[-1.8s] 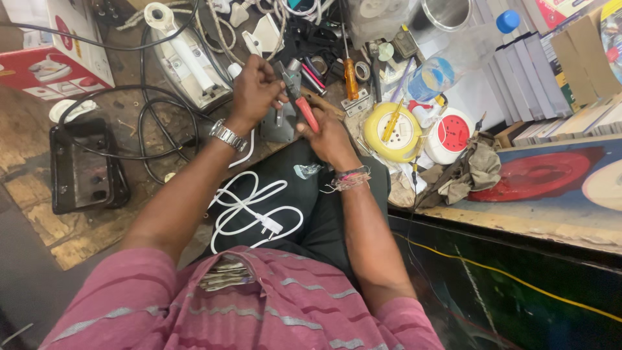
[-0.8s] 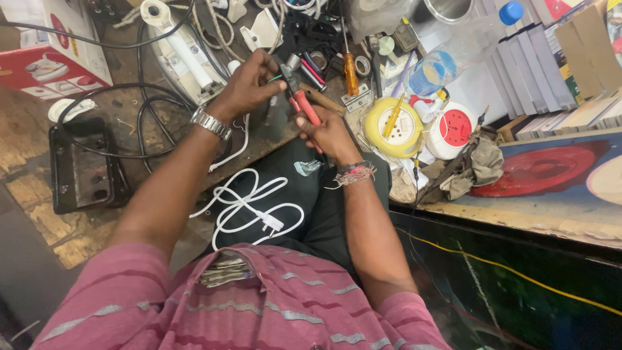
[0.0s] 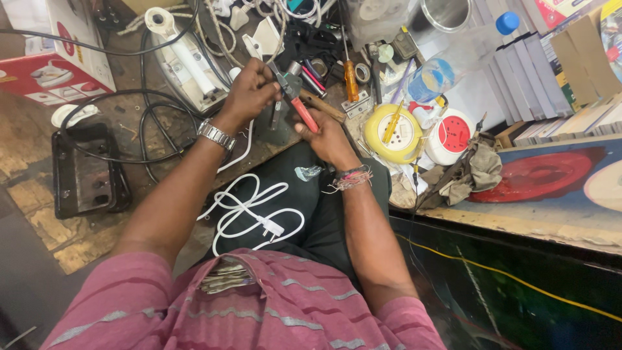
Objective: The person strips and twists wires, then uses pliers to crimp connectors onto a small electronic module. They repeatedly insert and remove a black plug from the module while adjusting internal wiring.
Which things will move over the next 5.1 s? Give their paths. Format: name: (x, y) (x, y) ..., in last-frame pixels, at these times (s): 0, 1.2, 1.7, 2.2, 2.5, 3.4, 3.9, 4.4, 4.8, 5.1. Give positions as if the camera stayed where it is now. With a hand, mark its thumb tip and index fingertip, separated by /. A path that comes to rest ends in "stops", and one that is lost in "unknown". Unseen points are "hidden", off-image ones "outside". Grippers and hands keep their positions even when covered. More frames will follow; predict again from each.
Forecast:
red-handled pliers: (297, 101) (329, 80) (335, 84) (338, 88) stops
left hand: (278, 85)/(270, 77) (280, 84)/(275, 72) (255, 102)/(249, 105) (262, 109)/(261, 106) (260, 105)/(257, 101) (266, 96)/(262, 91) (262, 99)/(256, 98) (257, 93)/(258, 108) (267, 100)/(265, 95) (262, 95)/(253, 106)
right hand: (295, 128)/(297, 114) (320, 104)/(335, 88) (327, 104)/(342, 86) (281, 113)/(266, 100) (271, 106)/(267, 100) (272, 101)/(272, 96) (268, 108)/(272, 103) (271, 107)/(274, 102) stops

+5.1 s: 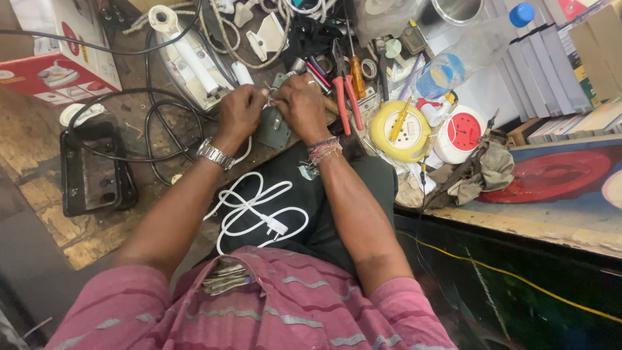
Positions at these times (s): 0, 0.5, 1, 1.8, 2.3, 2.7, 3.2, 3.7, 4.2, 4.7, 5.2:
left hand: (266, 93)/(257, 104) (275, 110)/(264, 95) (262, 89)/(265, 107) (264, 89)/(266, 107) (270, 108)/(265, 99) (270, 107)/(264, 99) (270, 107)/(265, 100) (267, 106)/(265, 99) (259, 99)/(264, 93) (260, 99)/(261, 98) (267, 89)/(266, 96)

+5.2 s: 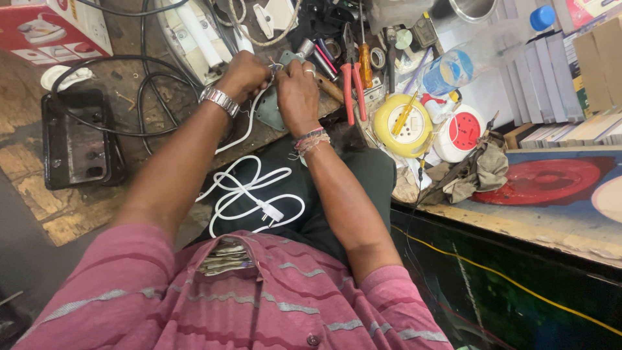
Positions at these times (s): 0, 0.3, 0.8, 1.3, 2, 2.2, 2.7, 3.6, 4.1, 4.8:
right hand: (280, 82)/(280, 79) (286, 85)/(283, 75) (282, 81)/(281, 75) (283, 74)/(285, 70) (282, 74)/(282, 68) (281, 73)/(282, 68) (284, 80)/(285, 73) (285, 89)/(275, 72) (281, 79)/(276, 60) (281, 76)/(283, 71)

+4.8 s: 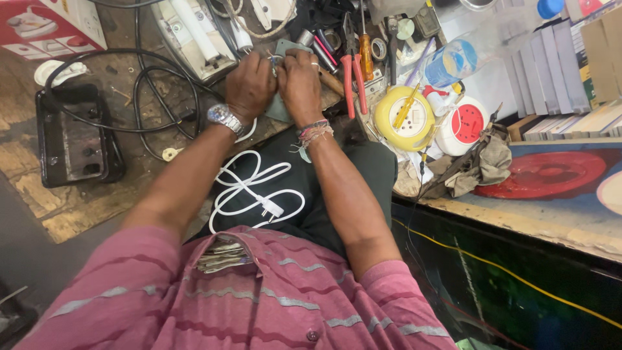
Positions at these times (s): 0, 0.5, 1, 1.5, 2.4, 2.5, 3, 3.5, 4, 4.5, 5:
left hand: (273, 71)/(267, 69) (275, 77)/(269, 76) (270, 74)/(269, 66) (279, 69)/(273, 63) (275, 69)/(273, 65) (275, 68)/(273, 63) (269, 63)/(266, 58) (274, 61)/(266, 66) (266, 57)/(265, 49) (266, 74)/(275, 63) (273, 85)/(279, 72)
right hand: (279, 69)/(282, 63) (279, 68)/(285, 62) (279, 68)/(281, 63) (280, 65)/(280, 59) (286, 75)/(281, 62) (285, 77)/(280, 61) (295, 69)/(294, 50) (312, 60)/(313, 48) (305, 76)/(310, 69) (294, 86)/(305, 68) (286, 62)/(287, 54)

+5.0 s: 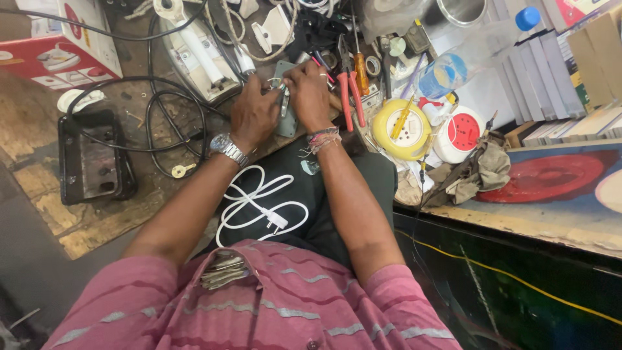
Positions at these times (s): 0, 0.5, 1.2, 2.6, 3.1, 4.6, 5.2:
red-handled pliers: (348, 81) (348, 81) (352, 70) (298, 93) (288, 80) (296, 83) (285, 96)
grey rectangular electronic module: (285, 99) (284, 102) (270, 65) (259, 62) stops
left hand: (274, 103)/(279, 91) (280, 84)/(275, 78) (259, 54)/(251, 53) (246, 56)/(243, 52) (247, 58)/(244, 53) stops
right hand: (285, 81)/(286, 74) (291, 78)/(298, 73) (351, 95)/(353, 89) (307, 138)/(300, 108) (311, 121)/(300, 91) (321, 125)/(308, 94) (310, 130)/(300, 123)

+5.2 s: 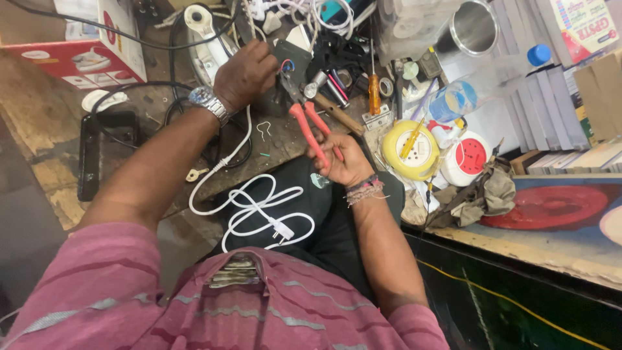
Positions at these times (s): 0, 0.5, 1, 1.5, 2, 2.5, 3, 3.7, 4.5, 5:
red-handled pliers: (303, 111) (364, 102) (373, 93) (361, 76) (366, 82) stops
grey rectangular electronic module: (285, 79) (283, 79) (288, 78) (290, 81) (293, 88) (296, 90) stops
left hand: (272, 74)/(271, 68) (274, 65)/(267, 64) (278, 58)/(277, 55) (272, 48)/(275, 42) (275, 73)/(276, 66) (277, 65)/(277, 57) (289, 64)/(282, 62) (292, 74)/(281, 72) (278, 50)/(272, 33) (278, 49)/(273, 42)
right hand: (324, 145)/(315, 137) (366, 133)/(367, 117) (369, 123)/(376, 106) (347, 110)/(360, 90) (324, 101)/(328, 91) (306, 114)/(303, 104) (306, 113)/(303, 105) (321, 107)/(319, 97) (387, 86)/(386, 77) (384, 89)/(385, 83)

